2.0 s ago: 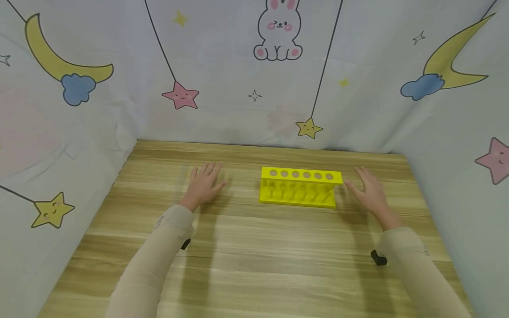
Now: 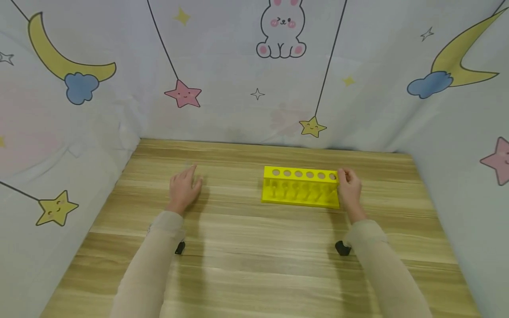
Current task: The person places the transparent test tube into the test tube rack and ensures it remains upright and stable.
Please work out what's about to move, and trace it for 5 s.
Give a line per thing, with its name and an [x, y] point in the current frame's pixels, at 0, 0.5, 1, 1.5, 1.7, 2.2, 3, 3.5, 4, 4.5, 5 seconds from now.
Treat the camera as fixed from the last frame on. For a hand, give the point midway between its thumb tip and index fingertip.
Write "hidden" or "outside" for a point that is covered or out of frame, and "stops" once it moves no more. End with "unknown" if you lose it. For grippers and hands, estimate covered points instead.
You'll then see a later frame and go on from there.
transparent test tube: hidden hidden [183, 177] [182, 178] [183, 177] [183, 176] [184, 176] [184, 174] [182, 170] [181, 165] [181, 160]
left hand: [196, 172] [191, 173] [186, 174] [182, 174] [181, 174] [181, 175] [182, 174] [182, 174] [178, 172] [180, 165] [179, 161]

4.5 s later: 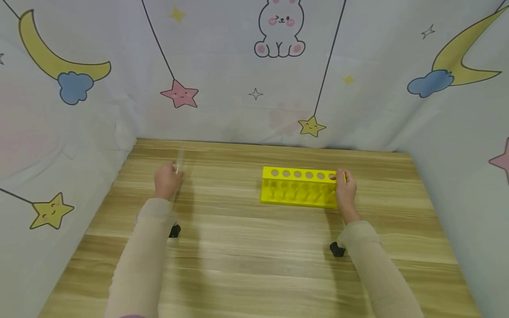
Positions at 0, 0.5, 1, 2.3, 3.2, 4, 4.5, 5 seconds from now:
transparent test tube: [178, 166] [178, 161] [176, 158] [178, 156] [187, 154] [200, 149] [211, 146] [227, 140]
left hand: [177, 166] [177, 161] [175, 154] [178, 151] [187, 147] [201, 142] [211, 139] [226, 133]

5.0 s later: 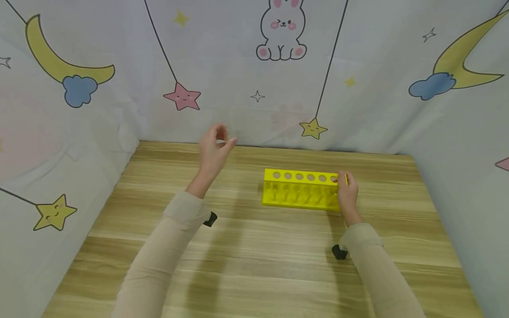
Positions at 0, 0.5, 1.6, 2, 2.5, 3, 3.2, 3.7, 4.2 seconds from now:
transparent test tube: [229, 142] [240, 143] [266, 142] [272, 146] [276, 148] [277, 151] [277, 153] [278, 156] [279, 160]
left hand: [228, 135] [240, 136] [264, 133] [270, 137] [273, 139] [276, 143] [276, 145] [278, 150] [278, 154]

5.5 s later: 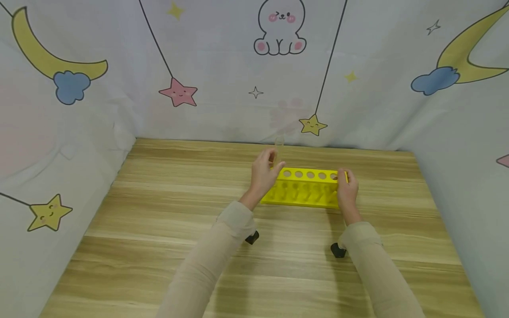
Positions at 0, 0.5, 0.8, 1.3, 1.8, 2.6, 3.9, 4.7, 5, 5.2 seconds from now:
left hand: [277, 159] [277, 160] [276, 161] [277, 162] [276, 163] [275, 162] [270, 166] [256, 167] [250, 167] [246, 167]

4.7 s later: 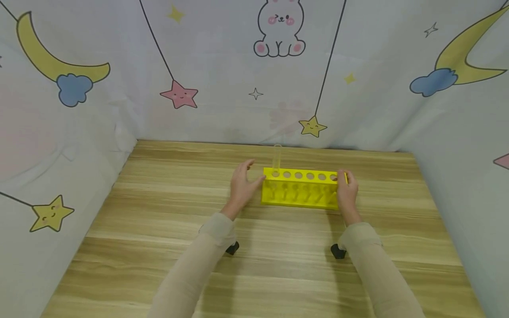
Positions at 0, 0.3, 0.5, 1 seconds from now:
left hand: [256, 168] [250, 168] [246, 168] [234, 170]

